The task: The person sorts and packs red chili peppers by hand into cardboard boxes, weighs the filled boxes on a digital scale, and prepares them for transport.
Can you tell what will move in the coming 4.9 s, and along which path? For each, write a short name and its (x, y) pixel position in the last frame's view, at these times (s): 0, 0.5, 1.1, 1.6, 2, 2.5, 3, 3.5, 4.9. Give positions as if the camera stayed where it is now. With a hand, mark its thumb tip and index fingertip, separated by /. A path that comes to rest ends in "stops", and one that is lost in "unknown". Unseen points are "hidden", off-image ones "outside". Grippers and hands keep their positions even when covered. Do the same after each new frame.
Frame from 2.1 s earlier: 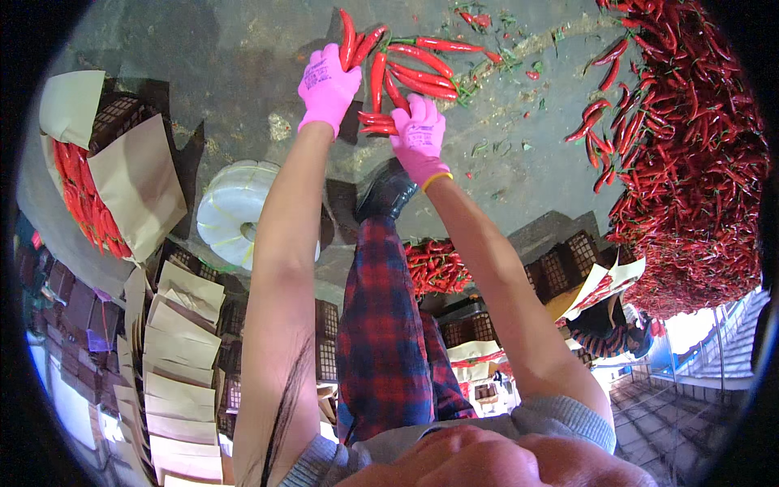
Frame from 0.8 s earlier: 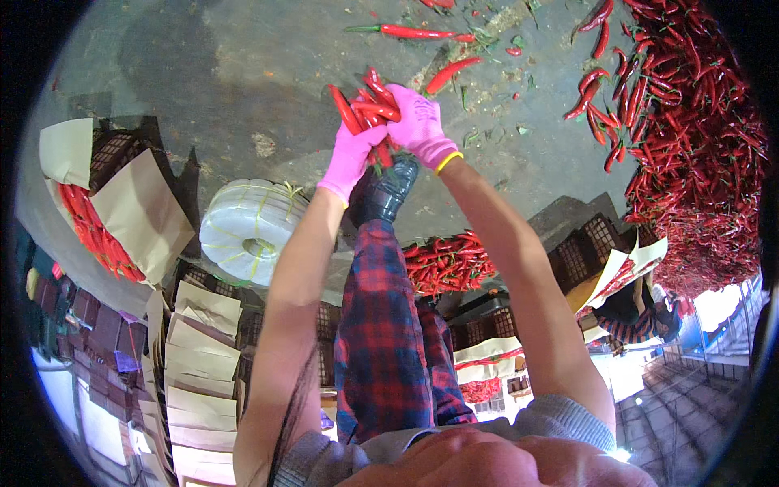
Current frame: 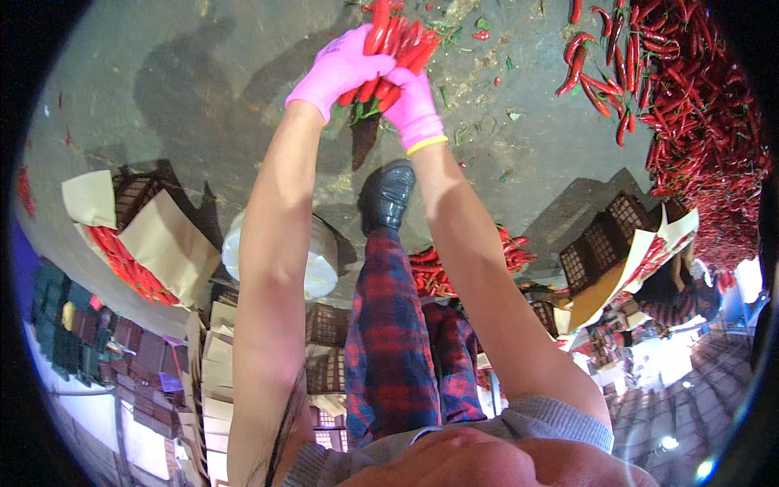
bunch of red chili peppers: (389, 58) (455, 233) (434, 235) (430, 239) (429, 236) (425, 242) (523, 345) (515, 385) (526, 362)
left hand: (388, 67)/(383, 39) (450, 233)/(451, 224) (430, 241)/(429, 234) (426, 220)/(422, 230) (427, 219)/(428, 224) (426, 226)/(425, 226) (509, 352)/(507, 332) (518, 388)/(518, 376) (505, 340)/(497, 337)
right hand: (388, 75)/(393, 44) (451, 241)/(460, 213) (432, 231)/(429, 218) (432, 234)/(429, 223) (433, 231)/(425, 224) (430, 233)/(420, 223) (518, 359)/(522, 330) (514, 383)/(513, 373) (492, 358)/(492, 350)

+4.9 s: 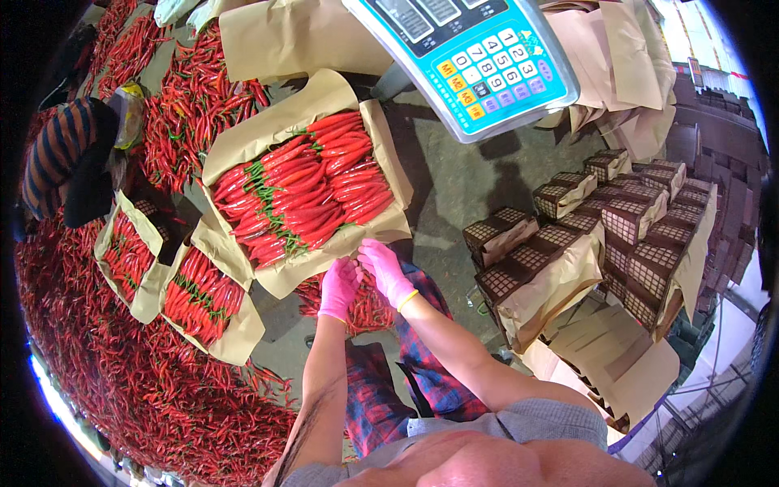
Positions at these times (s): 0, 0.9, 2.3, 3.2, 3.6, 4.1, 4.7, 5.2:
red chili pepper: hidden (301, 193) (259, 151) (273, 140) (267, 193) (324, 245) (370, 325) hidden
left hand: (338, 259)/(348, 257) (330, 241)/(341, 240) (329, 268)/(326, 254) (308, 265)/(305, 247) (257, 203)/(266, 187) (317, 250)/(329, 242) (345, 349)/(345, 341) (322, 357)/(324, 348)
right hand: (366, 248)/(362, 241) (318, 202)/(313, 190) (268, 142)/(266, 139) (285, 138)/(278, 132) (283, 192)/(277, 213) (335, 265)/(335, 267) (374, 318)/(367, 324) (313, 340)/(312, 331)

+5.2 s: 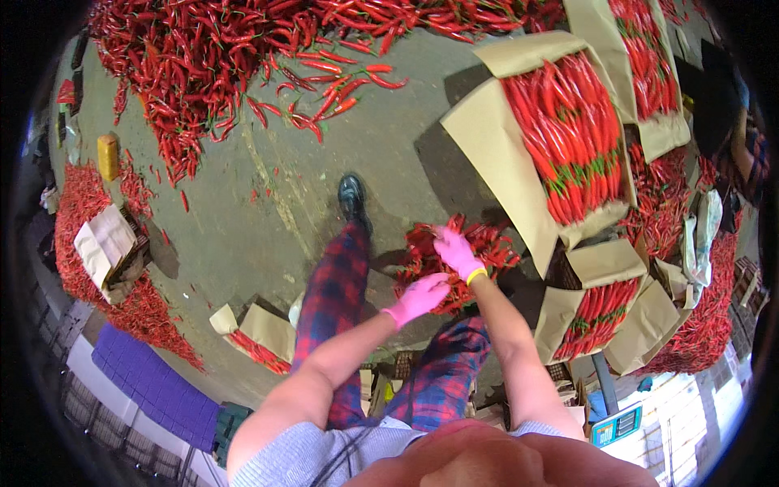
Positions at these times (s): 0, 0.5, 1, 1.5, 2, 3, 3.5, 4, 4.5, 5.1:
red chili pepper with green stem: hidden hidden (380, 31) (318, 9) (399, 224) (609, 336) (593, 336) (546, 373) (527, 351) hidden
left hand: (446, 289)/(447, 281) (409, 245)/(422, 233) (386, 205)/(407, 196) (386, 213)/(398, 197) (387, 215)/(390, 205) (565, 323)/(559, 326) (561, 333)/(556, 334) (552, 367)/(549, 363) (535, 346)/(533, 342) (611, 300)/(622, 292)
right hand: (436, 242)/(436, 230) (383, 18)/(390, 11) (377, 45)/(377, 35) (311, 14)/(321, 9) (418, 231)/(415, 222) (607, 335)/(613, 331) (589, 338)/(597, 335) (546, 381)/(548, 371) (527, 376)/(531, 364) (575, 346)/(580, 341)

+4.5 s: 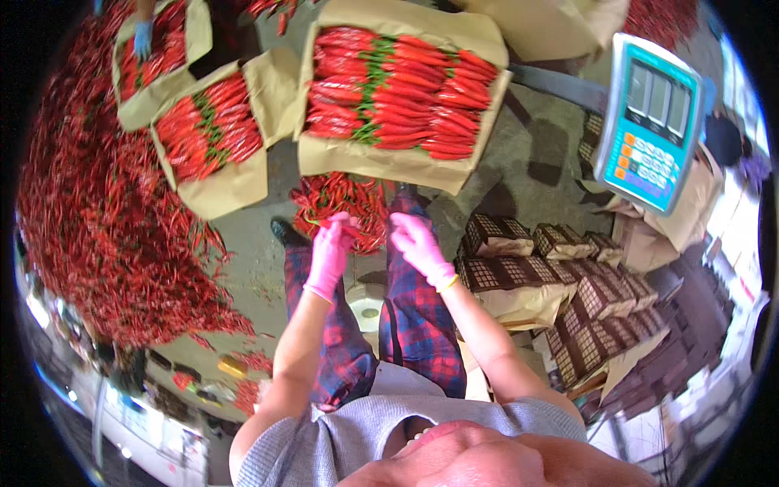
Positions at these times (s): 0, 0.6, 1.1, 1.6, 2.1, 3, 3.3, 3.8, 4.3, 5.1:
left hand: (337, 221)/(345, 215) (312, 108)/(307, 90) (402, 75)/(401, 44) (436, 83)/(430, 49) (411, 76)/(408, 41) (283, 141)/(298, 144) (262, 121)/(270, 112) (264, 148)/(261, 143) (311, 145)/(314, 129) (311, 17)/(298, 16)
right hand: (393, 235)/(392, 219) (422, 139)/(425, 125) (447, 98)/(458, 84) (440, 83)/(458, 60) (429, 85)/(451, 58) (492, 168)/(492, 162) (494, 160)/(485, 151) (505, 176)/(512, 167) (461, 167)/(464, 149) (491, 57)/(505, 47)

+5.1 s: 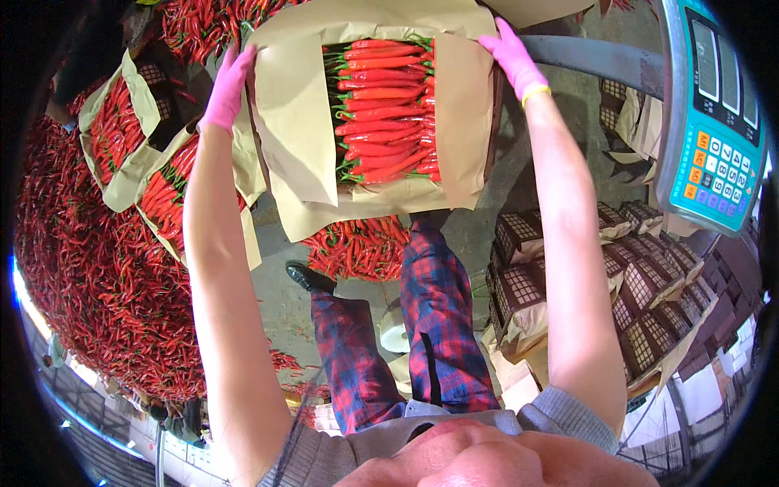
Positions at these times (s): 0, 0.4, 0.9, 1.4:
left hand: (241, 51)/(234, 53) (226, 60)/(217, 43) (385, 91)/(396, 55) (441, 89)/(447, 53)
right hand: (475, 36)/(489, 20) (497, 40)/(513, 17) (431, 84)/(440, 52) outside

